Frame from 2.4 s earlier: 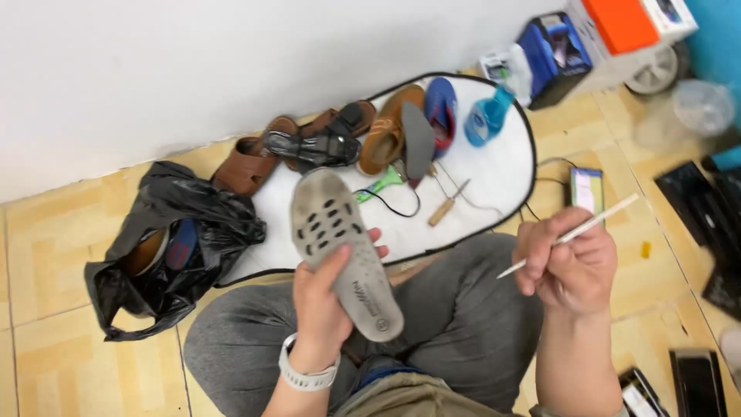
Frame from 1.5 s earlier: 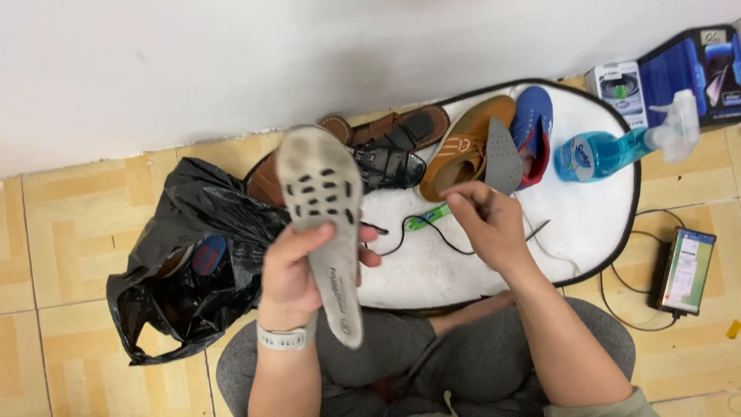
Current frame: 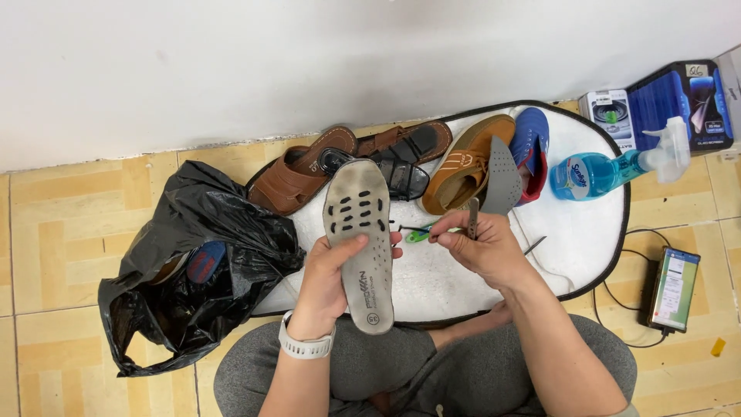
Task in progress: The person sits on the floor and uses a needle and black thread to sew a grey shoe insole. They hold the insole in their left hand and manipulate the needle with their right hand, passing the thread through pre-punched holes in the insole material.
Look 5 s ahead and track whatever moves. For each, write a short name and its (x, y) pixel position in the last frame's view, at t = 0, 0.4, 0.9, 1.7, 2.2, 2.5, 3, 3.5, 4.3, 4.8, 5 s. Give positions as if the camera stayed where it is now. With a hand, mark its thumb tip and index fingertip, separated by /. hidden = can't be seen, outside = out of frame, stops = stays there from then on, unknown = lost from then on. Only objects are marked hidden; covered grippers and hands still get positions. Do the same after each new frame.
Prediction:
grey perforated insole: (361, 244) (380, 244) (386, 247) (340, 226) (311, 218) (310, 217) (310, 216) (315, 215) (386, 247) (408, 242) (398, 247)
long metal tweezers: (472, 219) (470, 234) (477, 235) (448, 217) (468, 235) (464, 249) (442, 289) (440, 288) (517, 243) (521, 232) (519, 233)
black shoelace thread: (415, 229) (420, 235) (421, 244) (397, 244) (413, 237) (412, 236) (411, 236) (413, 235) (431, 255) (445, 237) (442, 240)
left hand: (372, 227)/(366, 227) (393, 231)/(394, 229) (400, 244)/(398, 231) (349, 222)/(350, 207) (322, 222)/(326, 207) (321, 222)/(326, 207) (323, 220)/(325, 206) (326, 219)/(329, 205) (396, 253)/(399, 237) (408, 245)/(426, 230) (399, 240)/(413, 227)
right hand: (439, 238)/(437, 232) (431, 241)/(429, 244) (434, 253)/(435, 236) (435, 232)/(435, 226) (457, 223)/(462, 242) (454, 249)/(456, 250) (429, 291)/(427, 286) (429, 289)/(427, 287) (505, 244)/(481, 245) (512, 232)/(489, 239) (509, 234)/(484, 241)

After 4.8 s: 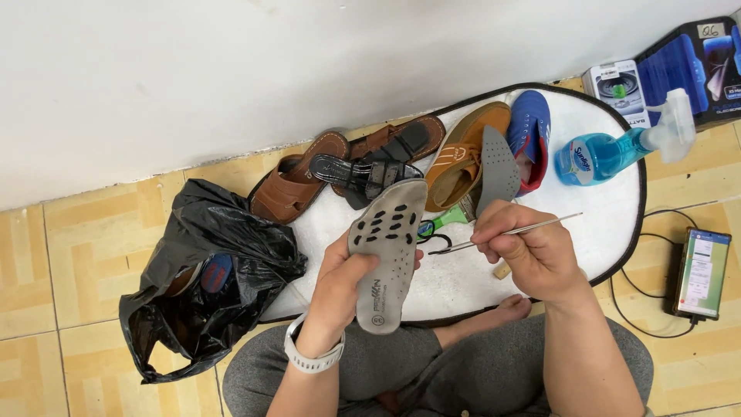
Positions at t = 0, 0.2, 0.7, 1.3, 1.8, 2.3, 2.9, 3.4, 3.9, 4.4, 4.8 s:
grey perforated insole: (388, 249) (380, 254) (386, 253) (384, 251) (384, 252) (389, 260) (378, 275) (381, 284) (377, 277) (383, 276) (386, 274)
long metal tweezers: (507, 233) (506, 234) (462, 239) (460, 231) (456, 229) (480, 229) (473, 294) (471, 283) (474, 281) stops
black shoelace thread: (435, 237) (432, 240) (412, 276) (423, 260) (422, 261) (424, 258) (393, 276) hidden hidden hidden hidden
left hand: (388, 252)/(406, 235) (379, 248)/(395, 232) (387, 246)/(398, 250) (388, 247)/(410, 234) (385, 245)/(400, 237) (392, 248)/(401, 247) (376, 275)/(387, 272) (386, 283)/(401, 268) (389, 262)/(401, 271) (388, 275)/(405, 255) (392, 273)/(410, 258)
right hand: (496, 234)/(475, 240) (493, 236)/(470, 243) (458, 230)/(437, 250) (458, 222)/(435, 241) (454, 218)/(432, 239) (467, 225)/(445, 236) (452, 303)/(446, 294) (452, 289)/(452, 287) (461, 281)/(454, 280) (458, 283)/(455, 275) (461, 285)/(461, 281)

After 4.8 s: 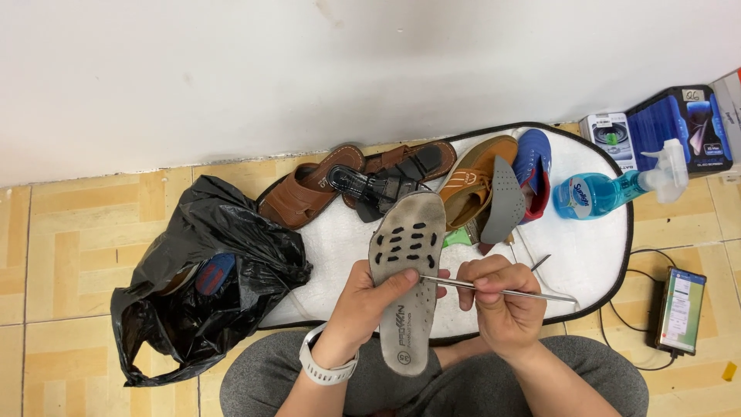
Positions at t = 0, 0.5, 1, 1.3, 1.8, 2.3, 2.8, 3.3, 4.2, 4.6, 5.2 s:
grey perforated insole: (406, 279) (405, 281) (409, 280) (405, 277) (411, 277) (408, 274) (411, 279) (408, 279) (426, 295) (410, 256) (400, 253)
long metal tweezers: (498, 290) (495, 293) (497, 284) (495, 284) (496, 286) (496, 282) (499, 284) (535, 288) (527, 316) (515, 249) (501, 254)
black shoelace thread: hidden hidden hidden hidden hidden hidden hidden (443, 275) (452, 301) (454, 285) (443, 282)
left hand: (413, 278)/(430, 265) (412, 279)/(428, 259) (415, 277)/(430, 262) (412, 275)/(429, 258) (417, 276)/(433, 259) (413, 275)/(428, 258) (419, 266)/(426, 278) (407, 282)/(436, 269) (433, 295)/(442, 297) (416, 293)/(410, 249) (431, 286)/(435, 271)
right hand: (482, 291)/(483, 286) (475, 293)/(474, 286) (483, 289)/(479, 281) (478, 289)/(477, 279) (478, 287)/(479, 280) (480, 288)/(480, 275) (459, 283)/(455, 275) (498, 289)/(488, 282) (476, 303)/(470, 299) (481, 261)/(472, 263) (470, 274)/(463, 271)

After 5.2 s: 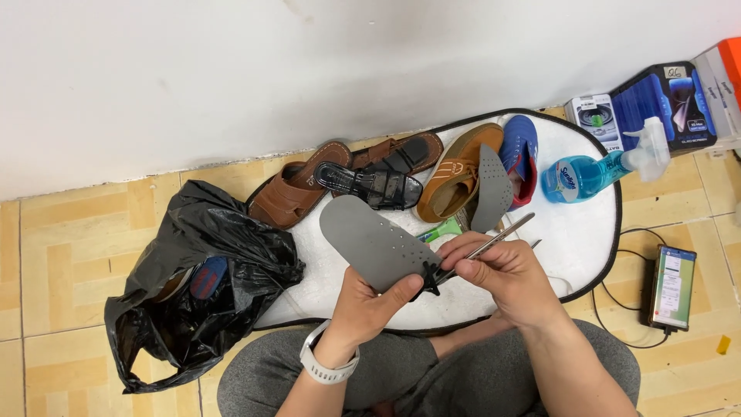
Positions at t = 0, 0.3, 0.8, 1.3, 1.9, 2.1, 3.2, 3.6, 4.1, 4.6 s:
grey perforated insole: (386, 251) (380, 255) (388, 264) (393, 274) (395, 280) (393, 279) (370, 258) (383, 281) (385, 277) (386, 272)
long metal tweezers: (486, 247) (519, 254) (514, 328) (504, 342) (501, 356) (500, 355) (519, 321) (529, 293) (515, 267) (513, 266)
black shoelace thread: (430, 278) (415, 291) (417, 307) (409, 319) (408, 324) (408, 323) (409, 288) (438, 281) stops
left hand: (417, 283)/(421, 268) (410, 279)/(417, 256) (411, 295)/(420, 273) (406, 298)/(418, 277) (408, 302)/(422, 280) (409, 302)/(422, 283) (400, 278)/(409, 251) (427, 290)/(424, 258) (429, 287)/(427, 255) (431, 286)/(431, 258)
right hand: (457, 268)/(449, 266) (481, 272)/(468, 267) (466, 321)/(460, 308) (468, 336)/(453, 317) (454, 343)/(446, 323) (456, 340)/(445, 323) (488, 307)/(474, 293) (504, 289)/(483, 281) (501, 268)/(476, 261) (499, 263)/(474, 261)

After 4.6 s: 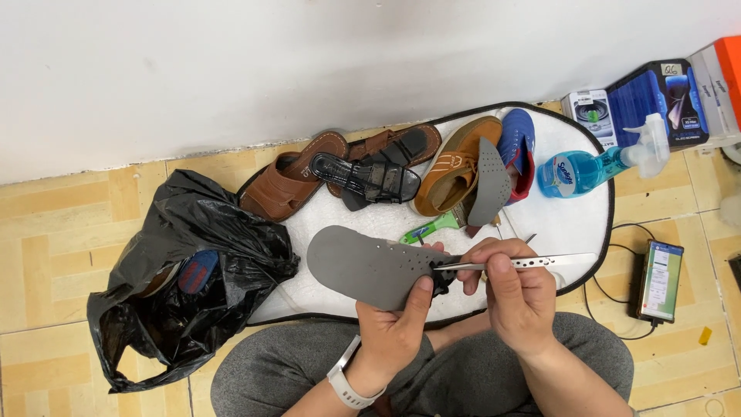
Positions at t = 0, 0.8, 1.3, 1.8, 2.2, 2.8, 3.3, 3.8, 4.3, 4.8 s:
grey perforated insole: (384, 270) (385, 272) (385, 272) (383, 272) (386, 270) (384, 256) (394, 263) (401, 277) (403, 279) (411, 284)
long metal tweezers: (514, 263) (516, 261) (517, 265) (518, 260) (520, 262) (530, 281) (525, 311) (516, 331) (517, 344) (513, 351)
black shoelace thread: (441, 276) (443, 275) (443, 275) (445, 275) (446, 276) (437, 282) (426, 305) (421, 323) (420, 327) (418, 333)
left hand: (431, 284)/(431, 255) (432, 283)/(430, 255) (431, 284)/(432, 253) (433, 283)/(432, 255) (434, 283)/(435, 255) (421, 274)/(427, 251) (412, 289)/(421, 268) (414, 297)/(429, 282) (416, 297)/(427, 289) (417, 305)/(412, 312)
right hand: (501, 261)/(474, 257) (508, 256)/(478, 254) (504, 261)/(478, 258) (503, 256)/(480, 255) (502, 258)/(480, 256) (502, 270)/(487, 265) (498, 316)/(475, 303) (473, 326)/(464, 321) (479, 340)/(462, 327) (469, 344)/(456, 332)

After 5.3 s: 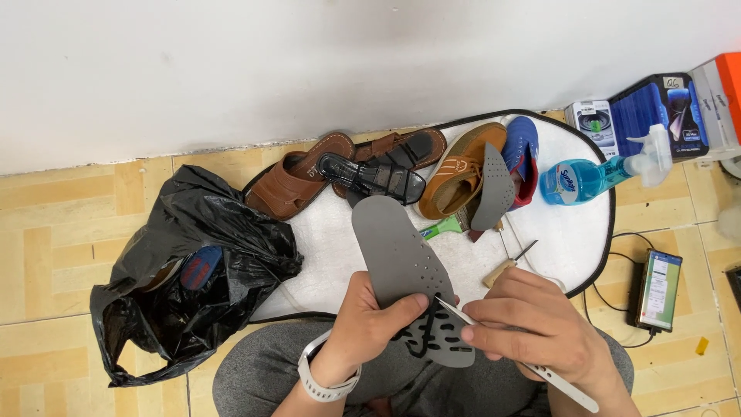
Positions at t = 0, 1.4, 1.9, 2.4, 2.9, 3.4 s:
long metal tweezers: (518, 353) (533, 360) (518, 356) (522, 360) stops
left hand: (421, 302)/(427, 302) (419, 300)/(429, 302) (422, 299)/(424, 305) (421, 304)/(428, 303) (420, 304)/(419, 315) (420, 303)/(422, 310)
right hand: (475, 349)/(462, 334) (498, 354)/(480, 333) (478, 346)/(464, 331) stops

